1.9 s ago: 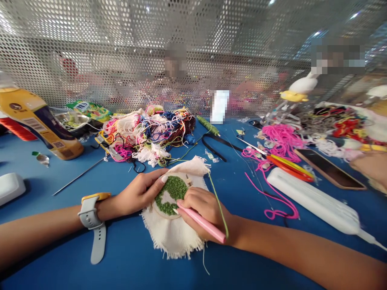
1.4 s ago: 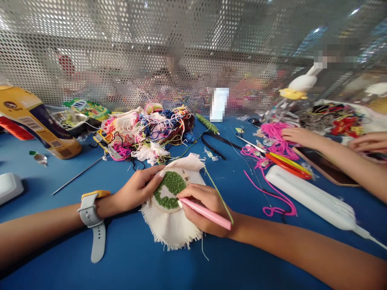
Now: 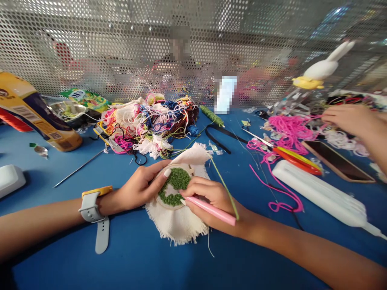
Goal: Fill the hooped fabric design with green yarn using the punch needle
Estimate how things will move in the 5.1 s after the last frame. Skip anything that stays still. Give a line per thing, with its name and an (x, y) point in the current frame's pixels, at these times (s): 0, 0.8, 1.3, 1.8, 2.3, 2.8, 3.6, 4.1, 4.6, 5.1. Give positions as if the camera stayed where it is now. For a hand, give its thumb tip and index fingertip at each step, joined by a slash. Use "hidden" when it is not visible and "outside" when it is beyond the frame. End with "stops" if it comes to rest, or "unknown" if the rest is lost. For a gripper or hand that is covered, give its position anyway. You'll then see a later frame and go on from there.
pink punch needle: (209, 209) (231, 224) (212, 219) (235, 228) (214, 224) (234, 219) (220, 212) (233, 211) (204, 217) (228, 209)
green yarn strand: (224, 184) (240, 196) (227, 192) (245, 201) (230, 200) (246, 197) (233, 190) (244, 186) (222, 196) (237, 187)
right hand: (190, 199)/(186, 203) (202, 208)/(206, 213) (190, 203)/(191, 211) (202, 210)/(206, 217) (190, 204)/(187, 211) (199, 207)/(209, 214) (187, 204)/(188, 208) (198, 199)/(208, 207) (183, 204)/(188, 211) (194, 196)/(202, 206)

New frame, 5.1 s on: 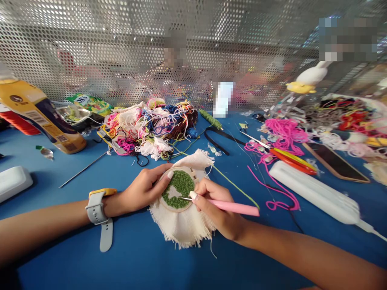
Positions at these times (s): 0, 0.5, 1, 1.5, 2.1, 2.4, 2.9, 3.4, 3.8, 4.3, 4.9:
pink punch needle: (226, 206) (223, 200) (222, 201) (223, 197) (223, 206) (197, 226) (224, 206) (201, 225) (209, 223) (222, 223) (212, 206)
embroidery hoop with white fabric: (178, 189) (179, 189) (178, 188) (179, 189) (179, 192) (181, 192) (179, 191) (180, 192) (179, 192) (185, 196) (184, 195)
green yarn strand: (235, 185) (232, 182) (232, 182) (232, 178) (235, 187) (219, 210) (235, 188) (220, 201) (225, 201) (232, 202) (225, 185)
left hand: (173, 178)/(180, 168) (173, 178)/(180, 167) (172, 178)/(179, 166) (173, 178)/(180, 168) (174, 180)/(179, 170) (173, 180)/(180, 169) (173, 178)/(180, 169) (173, 182)/(179, 170) (174, 177)/(176, 174) (178, 182)/(181, 182) (179, 180)/(180, 172)
right hand: (194, 194)/(202, 204) (189, 194)/(198, 204) (190, 193)/(198, 204) (190, 195)/(195, 200) (194, 200)/(196, 206) (180, 209)/(182, 214) (192, 197)/(197, 204) (177, 211)/(178, 214) (188, 208)/(184, 210) (196, 214)/(195, 216) (191, 205)/(195, 206)

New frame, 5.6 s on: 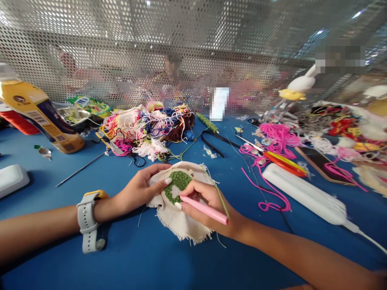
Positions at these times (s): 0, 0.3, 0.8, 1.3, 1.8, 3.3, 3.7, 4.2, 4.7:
pink punch needle: (204, 209) (206, 211) (208, 203) (204, 208) (203, 209) (212, 211) (203, 206) stops
green yarn strand: (218, 190) (219, 192) (220, 186) (213, 187) (207, 175) (198, 158) (198, 158) (198, 164) (201, 164)
left hand: (171, 180)/(174, 168) (171, 181)/(175, 167) (173, 183)/(175, 168) (181, 175)/(188, 154) (193, 134)/(186, 125) (182, 193)/(177, 187) (174, 182)/(173, 174) (171, 180)/(162, 174) (174, 181)/(173, 166)
right hand: (182, 205)/(184, 202) (185, 204)/(187, 204) (185, 199)/(187, 202) (184, 202)/(185, 205) (184, 203)/(188, 207) (186, 204)/(190, 208) (182, 202)/(184, 204) (181, 205)/(182, 205) (183, 205)/(180, 206)

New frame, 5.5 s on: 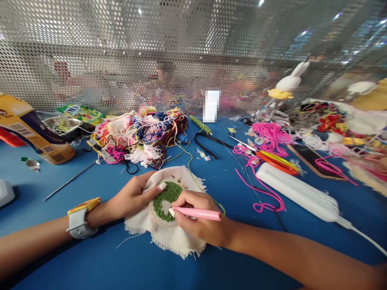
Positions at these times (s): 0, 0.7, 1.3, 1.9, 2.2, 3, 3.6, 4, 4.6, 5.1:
pink punch needle: (197, 213) (197, 213) (210, 200) (212, 206) (211, 208) (207, 201) (194, 228) (206, 201) (194, 222) (210, 204)
green yarn strand: (190, 169) (189, 171) (187, 172) (186, 174) (187, 175) (184, 171) (194, 182) (194, 180) (185, 184) (209, 191)
left hand: (164, 187)/(169, 180) (163, 187)/(166, 183) (164, 189)/(166, 187) (163, 189)/(166, 186) (163, 189)/(168, 183) (163, 190)/(166, 188) (161, 193)/(167, 185) (163, 191)/(167, 186) (161, 190)/(165, 187) (162, 191)/(165, 190)
right hand: (177, 210)/(177, 214) (176, 211)/(174, 214) (183, 199)/(188, 209) (185, 206)/(186, 208) (185, 209)/(186, 212) (182, 204)/(188, 211) (172, 223)/(174, 228) (181, 204)/(187, 212) (172, 221)/(169, 223) (182, 207)/(188, 212)

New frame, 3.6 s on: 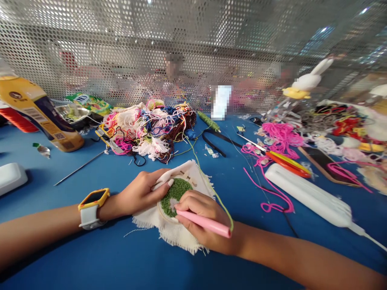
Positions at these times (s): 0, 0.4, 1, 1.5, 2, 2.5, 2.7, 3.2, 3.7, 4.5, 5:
pink punch needle: (203, 222) (217, 196) (204, 216) (221, 199) (216, 206) (210, 228) (226, 214) (204, 236) (220, 209) (195, 218) (215, 214)
green yarn strand: (204, 177) (205, 175) (196, 178) (221, 187) (220, 189) (217, 197) (223, 188) (210, 203) (224, 197) (198, 183) (217, 193)
right hand: (181, 216)/(183, 220) (192, 198)/(197, 206) (181, 213)/(178, 215) (192, 201)/(198, 206) (189, 211)/(187, 212) (186, 220)/(177, 221) (193, 214)/(195, 216) (182, 220)/(179, 224) (188, 206)/(196, 213) (177, 214)/(177, 216) (184, 210)/(191, 212)

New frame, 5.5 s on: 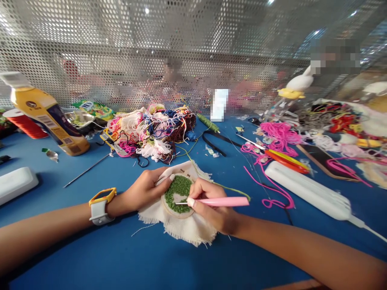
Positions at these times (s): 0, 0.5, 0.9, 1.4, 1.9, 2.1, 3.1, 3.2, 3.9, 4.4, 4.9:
pink punch needle: (218, 202) (216, 201) (214, 197) (209, 201) (216, 196) (206, 208) (215, 196) (216, 195) (216, 196) (216, 198) (203, 221)
green yarn strand: (219, 184) (214, 184) (213, 184) (205, 183) (211, 181) (209, 186) (220, 184) (219, 184) (220, 184) (217, 182) (207, 187)
left hand: (172, 180)/(178, 174) (172, 179)/(177, 176) (172, 179)/(177, 174) (172, 179)/(177, 176) (173, 179)/(177, 179) stops
right hand: (191, 201)/(196, 203) (188, 199)/(196, 203) (189, 195)/(196, 200) (184, 201)/(192, 207) (188, 195)/(196, 201) (181, 209)/(186, 214) (190, 193)/(199, 199) (190, 194)/(199, 199) (191, 195)/(199, 199) (189, 199)/(194, 202) (183, 212)/(181, 215)

